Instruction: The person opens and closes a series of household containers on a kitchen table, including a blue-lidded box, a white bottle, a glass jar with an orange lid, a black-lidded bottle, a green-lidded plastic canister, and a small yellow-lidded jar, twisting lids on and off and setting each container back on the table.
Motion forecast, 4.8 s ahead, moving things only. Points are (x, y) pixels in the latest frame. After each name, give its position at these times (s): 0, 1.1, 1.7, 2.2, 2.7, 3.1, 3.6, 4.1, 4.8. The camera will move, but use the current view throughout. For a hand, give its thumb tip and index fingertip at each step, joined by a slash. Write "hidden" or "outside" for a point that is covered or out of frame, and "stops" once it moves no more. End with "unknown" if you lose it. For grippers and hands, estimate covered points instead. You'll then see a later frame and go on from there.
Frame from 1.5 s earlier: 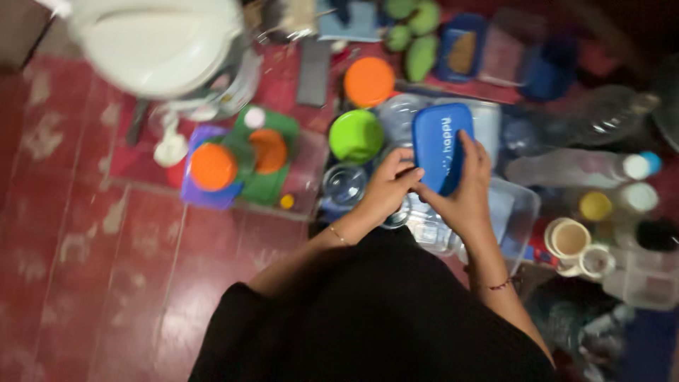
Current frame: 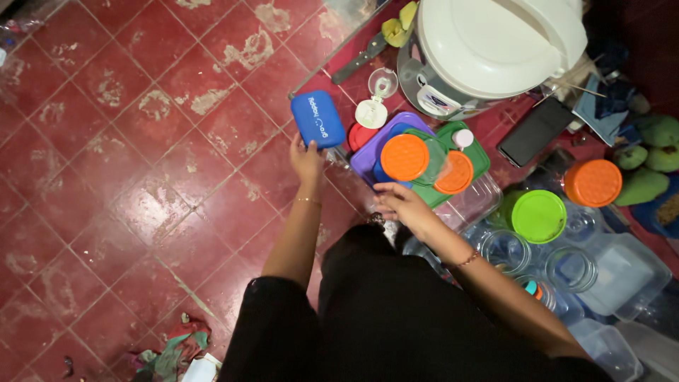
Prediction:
blue rectangular lid with white lettering: (317, 119) (346, 113) stops
left hand: (313, 141)/(302, 130) (488, 275)/(525, 238) outside outside outside outside outside outside outside
right hand: (383, 196)/(376, 188) (475, 259)/(504, 233) outside outside outside outside outside outside outside

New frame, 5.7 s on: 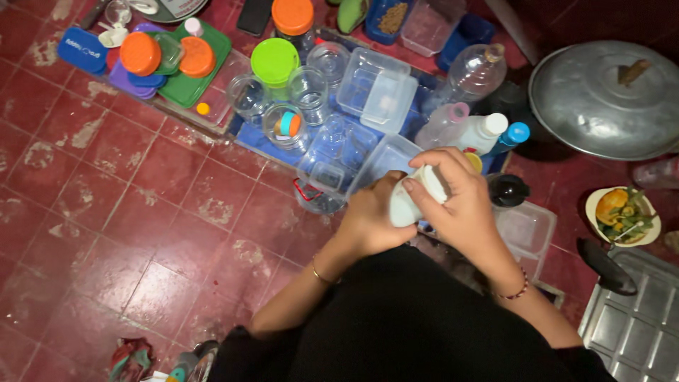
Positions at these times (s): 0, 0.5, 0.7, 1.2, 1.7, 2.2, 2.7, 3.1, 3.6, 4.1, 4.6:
slim white bottle: (404, 205) (337, 204) (334, 203) (337, 208) (330, 208) (327, 201) (329, 200) (328, 204) (334, 203) (340, 205) (331, 216)
round white bottle cap: (429, 185) (355, 179) (358, 180) (361, 191) (352, 192) (348, 183) (351, 176) (352, 187) (365, 184) (364, 191) (364, 202)
left hand: (416, 225)/(406, 177) (342, 233)/(349, 179) (329, 219)/(331, 174) (332, 231)/(339, 180) (322, 239)/(334, 173) (317, 232)/(328, 164) (319, 223)/(330, 158) (322, 233)/(332, 163) (323, 225)/(337, 163) (326, 224)/(346, 168) (324, 248)/(348, 176)
right hand: (411, 185)/(416, 167) (350, 188)/(328, 160) (348, 188)/(350, 154) (350, 197)/(347, 155) (336, 224)/(326, 180) (343, 203)/(333, 163) (344, 188)/(343, 153) (343, 216)/(339, 184) (360, 202)/(361, 163) (360, 202)/(363, 171) (365, 228)/(351, 199)

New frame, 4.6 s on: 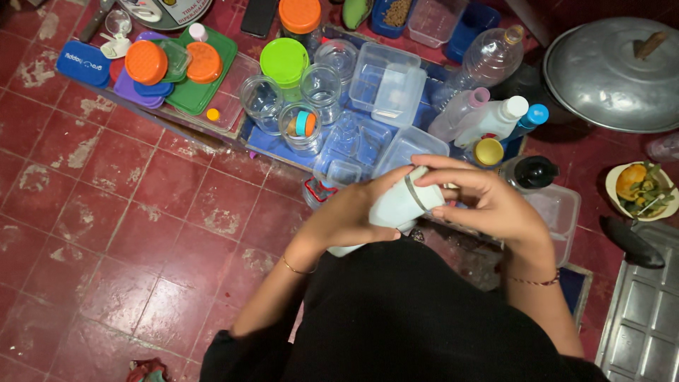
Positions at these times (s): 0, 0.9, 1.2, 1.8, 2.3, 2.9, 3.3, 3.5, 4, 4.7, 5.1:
slim white bottle: (389, 208) (392, 205) (396, 204) (400, 205) (399, 200) (409, 193) (460, 194) (513, 198) outside (648, 136) (596, 139)
round white bottle cap: (426, 189) (427, 189) (429, 183) (435, 188) (430, 182) (470, 186) (515, 205) (568, 215) outside outside hidden
left hand: (397, 239)/(412, 164) (396, 232)/(410, 165) (395, 223)/(409, 164) (402, 233)/(417, 166) (398, 222)/(415, 160) (411, 220)/(425, 158) (467, 225)/(480, 157) (521, 230)/(542, 160) (640, 218)/(668, 149) (615, 219)/(615, 161) (606, 213)/(603, 157)
right hand: (437, 214)/(420, 187) (430, 208)/(415, 169) (419, 191)/(419, 164) (437, 203)/(431, 186) (431, 194)/(426, 161) (461, 195)/(470, 173) (503, 217)/(488, 191) (544, 221)/(540, 200) outside (666, 154)/outside (612, 153)/(619, 143)

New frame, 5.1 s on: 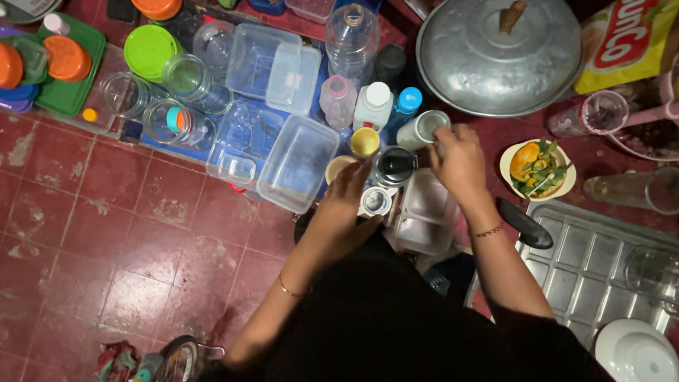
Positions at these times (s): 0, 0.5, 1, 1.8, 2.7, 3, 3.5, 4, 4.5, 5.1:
slim white bottle: (421, 131) (408, 127) (404, 129) (389, 108) (389, 108) (389, 108) hidden hidden hidden hidden
round white bottle cap: hidden hidden hidden (443, 125) (155, 247) (116, 237) (57, 169) outside (12, 64) (24, 45)
left hand: (381, 218)/(368, 158) (379, 212)/(363, 161) (376, 210)/(357, 161) (365, 205)/(341, 162) (74, 297)/(72, 282) (25, 286)/(28, 270) outside outside outside outside
right hand: (432, 146)/(435, 136) (421, 140)/(420, 128) (415, 142)/(415, 130) (413, 141)/(421, 96) (69, 319)/(4, 289) (0, 301)/outside outside outside outside outside

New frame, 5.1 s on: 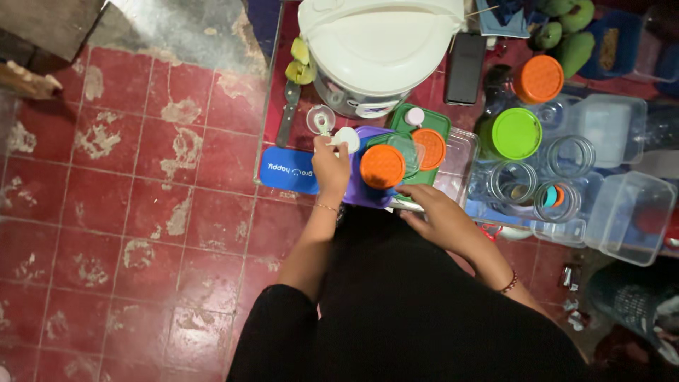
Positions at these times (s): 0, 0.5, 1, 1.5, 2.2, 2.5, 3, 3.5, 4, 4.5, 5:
round white bottle cap: (346, 140) (342, 144) (353, 126) stops
glass jar with orange lid: (527, 84) (527, 84) (527, 84) (517, 78) (546, 70) (597, 80) (599, 121) (613, 120) (602, 120) (607, 124) (598, 131)
left hand: (345, 144)/(330, 140) (344, 151)/(321, 139) (439, 144)/(428, 121) (498, 145)/(486, 120) (499, 140)/(481, 121) (531, 109)/(509, 85) (594, 154)/(570, 74) (586, 135)/(546, 75) (550, 112)/(533, 83) (600, 139)/(572, 63) (559, 107)/(536, 92)
right hand: (402, 218)/(397, 189) (441, 199)/(437, 172) (538, 136)/(541, 117) (508, 96)/(549, 45) (541, 85)/(591, 29) (642, 104)/outside outside/(647, 79) outside outside (678, 122)/(653, 90) (651, 166)/outside

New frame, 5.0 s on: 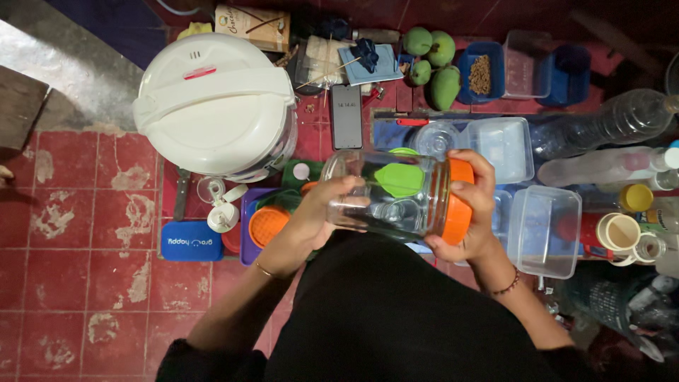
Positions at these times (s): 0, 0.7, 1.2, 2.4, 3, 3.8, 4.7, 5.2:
glass jar with orange lid: (398, 195) (400, 190) (390, 190) (356, 173) (361, 175) (368, 173) (369, 180) (379, 184)
left hand: (348, 182)/(352, 159) (365, 225)/(337, 157) (352, 202)/(334, 159) (333, 195)/(301, 145) (349, 212)/(301, 149) (353, 211)/(303, 147) (326, 188)/(309, 149) (357, 221)/(323, 144)
right hand: (426, 235)/(455, 184) (441, 189)/(442, 148) (450, 182)/(444, 137) (403, 170)/(400, 130) (419, 141)/(389, 128) (421, 151)/(401, 128) (411, 196)/(420, 136) (431, 172)/(416, 142)

